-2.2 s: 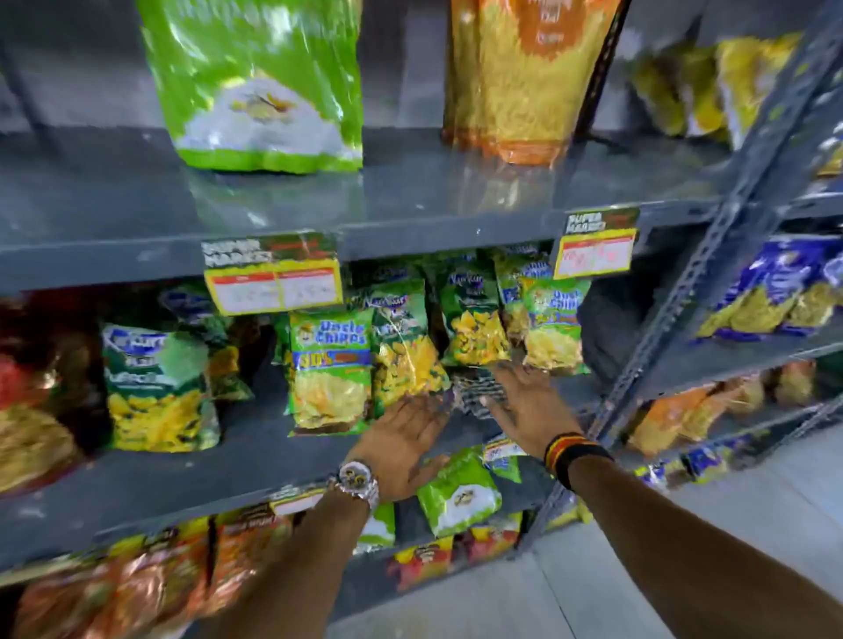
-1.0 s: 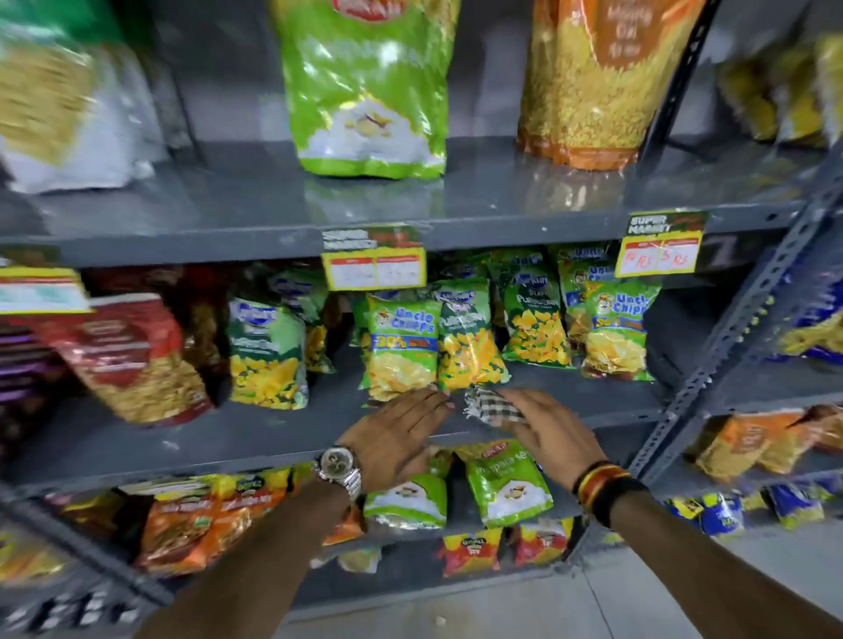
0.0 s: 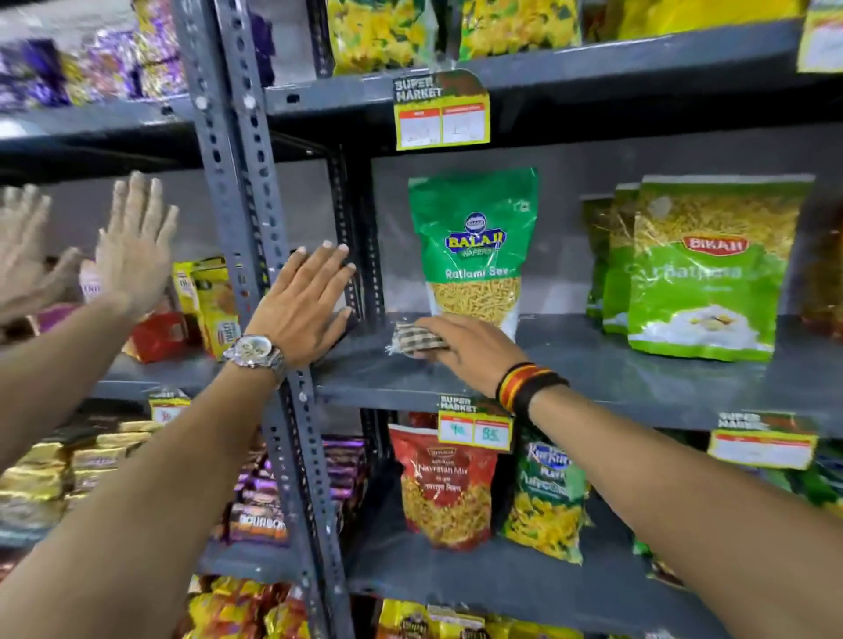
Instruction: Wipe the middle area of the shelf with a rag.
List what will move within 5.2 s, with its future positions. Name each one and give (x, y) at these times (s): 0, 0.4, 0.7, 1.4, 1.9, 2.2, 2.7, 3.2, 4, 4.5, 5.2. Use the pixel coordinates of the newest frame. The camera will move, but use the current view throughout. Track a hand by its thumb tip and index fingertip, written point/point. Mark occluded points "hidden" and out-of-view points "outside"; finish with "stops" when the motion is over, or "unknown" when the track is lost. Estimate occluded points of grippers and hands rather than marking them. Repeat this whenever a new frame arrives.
checkered rag: (416, 340) (366, 360) (365, 364) (356, 306) (372, 316) (348, 346) (331, 356) (342, 359) (418, 362) (431, 389) (466, 369)
left hand: (347, 305)/(343, 263) (333, 302)/(343, 262) (331, 303)/(343, 261) (329, 298)/(331, 249) (325, 302)/(333, 260) (325, 302)/(333, 259) (324, 303)/(331, 259) (324, 302)/(332, 261) (329, 323)/(335, 285) stops
right hand: (434, 351)/(420, 321) (370, 365)/(372, 346) (356, 350)/(358, 346) (354, 314)/(352, 303) (369, 322)/(367, 315) (355, 352)/(348, 343) (331, 366)/(322, 359) (348, 368)/(336, 355) (426, 369)/(409, 353) (443, 394)/(423, 380) (467, 374)/(458, 361)

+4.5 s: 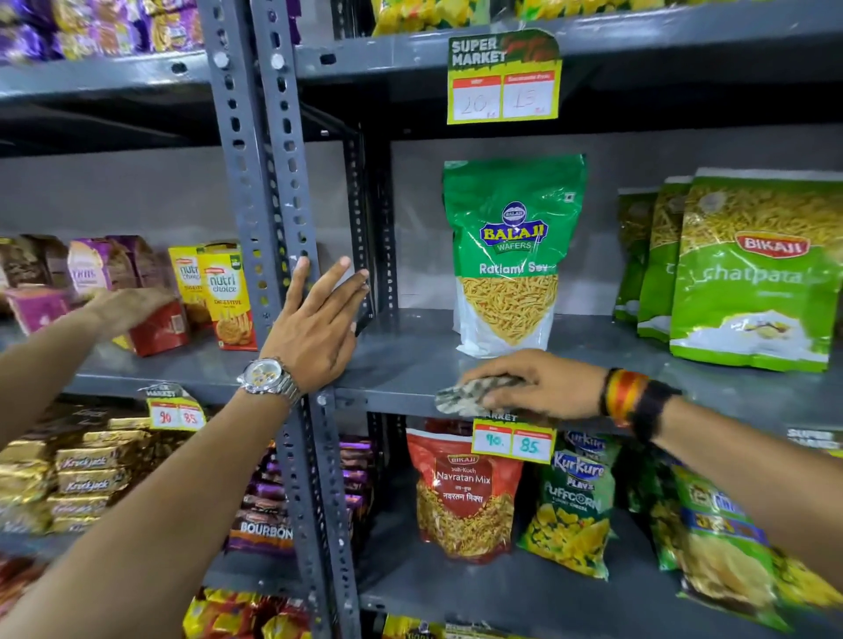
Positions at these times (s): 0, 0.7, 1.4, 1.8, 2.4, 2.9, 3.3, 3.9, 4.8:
checkered rag: (472, 397) (504, 374) (570, 366) (600, 339) (608, 366) (607, 310) (561, 309) (584, 328) (603, 336)
left hand: (351, 323)/(357, 280) (352, 324)/(358, 282) (382, 339)/(380, 301) (532, 394)/(515, 359) (531, 407)/(507, 371) (583, 417)/(563, 373) (577, 418)/(556, 371) (577, 419)/(560, 375) (579, 420)/(559, 379)
right hand: (485, 402)/(461, 386) (508, 380)/(495, 364) (569, 374)/(556, 362) (608, 350)/(596, 335) (614, 377)/(598, 364) (614, 320)/(603, 308) (564, 316)/(556, 309) (593, 332)/(575, 318) (611, 346)/(591, 332)

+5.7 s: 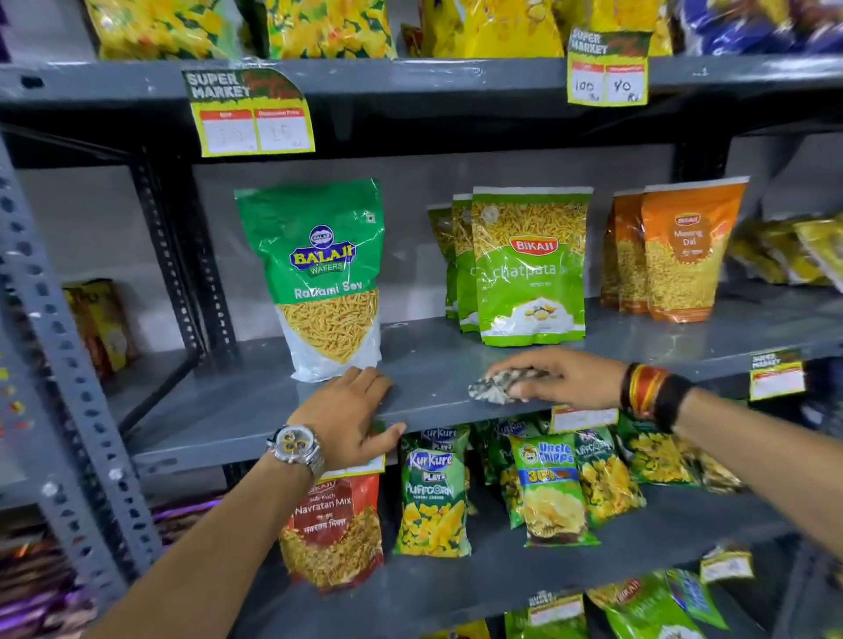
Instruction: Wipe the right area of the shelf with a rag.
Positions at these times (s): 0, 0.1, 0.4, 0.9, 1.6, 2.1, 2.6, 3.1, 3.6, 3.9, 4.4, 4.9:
checkered rag: (502, 386) (509, 346) (491, 341) (552, 345) (562, 369) (584, 335) (641, 330) (544, 342) (530, 334) (538, 357) (621, 359) (668, 358)
left hand: (401, 425)/(385, 390) (422, 422)/(398, 391) (479, 408)/(443, 387) (476, 408)/(450, 374) (481, 410)/(450, 378) (574, 397)/(543, 371) (575, 393)/(546, 366) (526, 397)/(482, 371) (525, 398)/(478, 375) (526, 399)/(479, 374) (552, 399)/(504, 369) (609, 391)/(571, 364)
right hand: (513, 392)/(487, 376) (520, 354)/(499, 336) (496, 349)/(483, 335) (560, 353)/(537, 342) (571, 375)/(549, 361) (587, 341)/(574, 331) (650, 333)/(627, 325) (544, 344)/(531, 337) (526, 334)/(517, 327) (539, 363)/(524, 354) (635, 363)/(604, 349) (685, 360)/(656, 349)

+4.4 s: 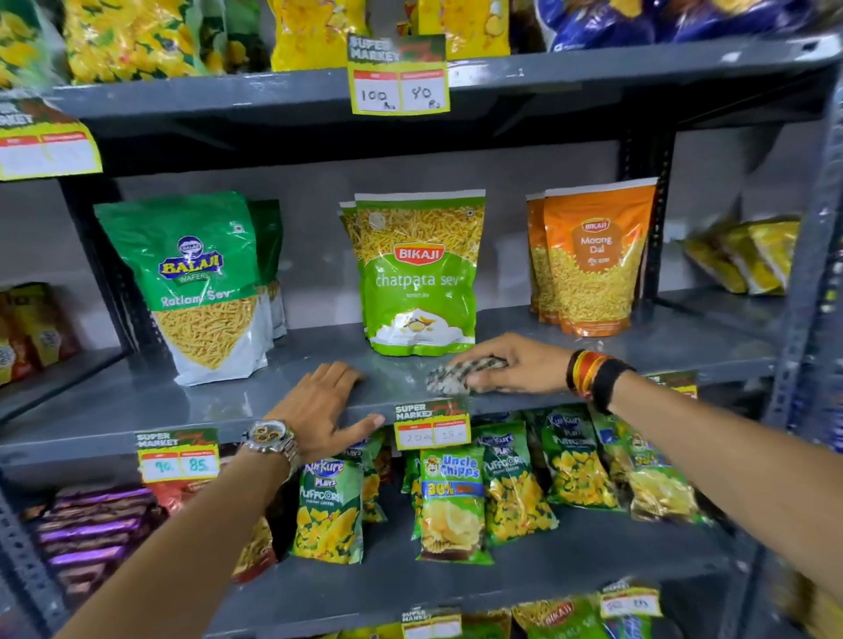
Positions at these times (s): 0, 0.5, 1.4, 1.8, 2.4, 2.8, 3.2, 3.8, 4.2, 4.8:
checkered rag: (460, 377) (517, 377) (478, 328) (469, 336) (450, 354) (463, 355) (512, 354) (493, 298) (468, 298) (489, 331)
left hand: (381, 415)/(363, 381) (457, 409)/(435, 378) (465, 407)/(440, 373) (467, 406)/(441, 372) (441, 406)/(411, 374) (440, 406)/(410, 377) (446, 405)/(417, 374) (504, 398)/(483, 361) stops
right hand: (468, 382)/(449, 365) (530, 381)/(509, 367) (481, 334)/(472, 322) (472, 339)/(462, 328) (454, 357)/(444, 344) (468, 360)/(454, 348) (518, 353)/(500, 342) (497, 299)/(493, 290) (471, 303)/(468, 298) (498, 339)/(484, 329)

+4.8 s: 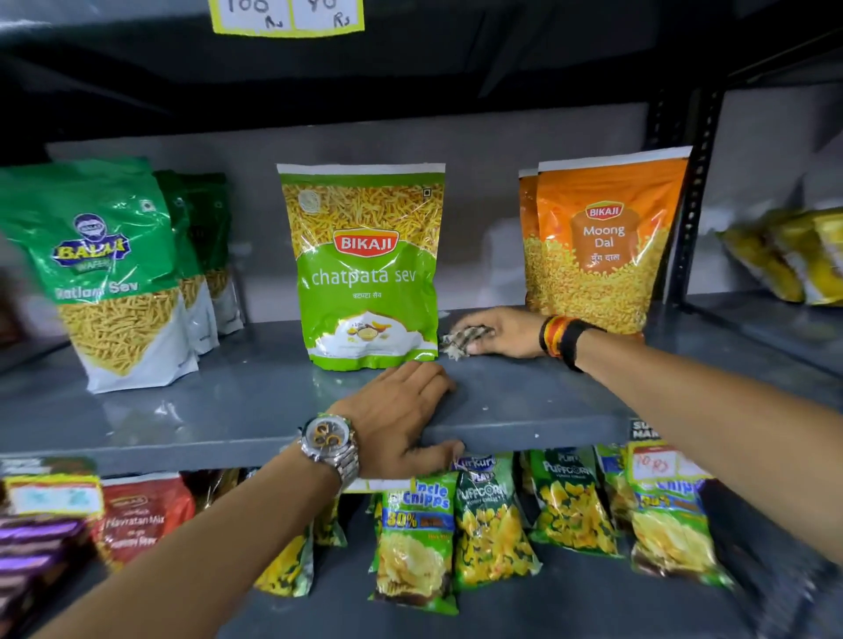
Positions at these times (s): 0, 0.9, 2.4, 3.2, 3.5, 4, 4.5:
checkered rag: (465, 340) (479, 355) (646, 360) (687, 389) (703, 312) (656, 279) (653, 316)
left hand: (459, 442)/(445, 389) (433, 439)/(414, 394) (539, 429)/(502, 382) (628, 434)/(563, 387) (675, 427)/(615, 379) (665, 426)/(625, 371) (669, 430)/(626, 374)
right hand: (474, 350)/(460, 336) (489, 368)/(472, 348) (639, 361)/(611, 343) (710, 399)/(675, 373) (710, 320)/(697, 301) (653, 283)/(656, 278) (656, 323)/(641, 311)

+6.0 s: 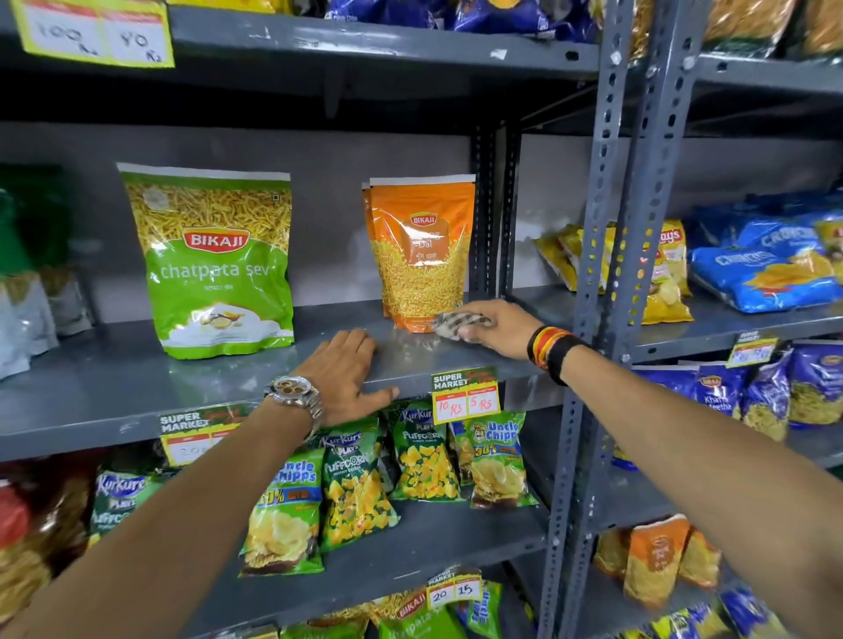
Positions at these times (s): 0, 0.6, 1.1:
checkered rag: (458, 324) (462, 416) (432, 515)
left hand: (398, 389)/(372, 356) (407, 452)/(406, 389) (406, 557)/(397, 530)
right hand: (461, 336)/(452, 319) (472, 429)/(452, 403) (444, 516)/(424, 499)

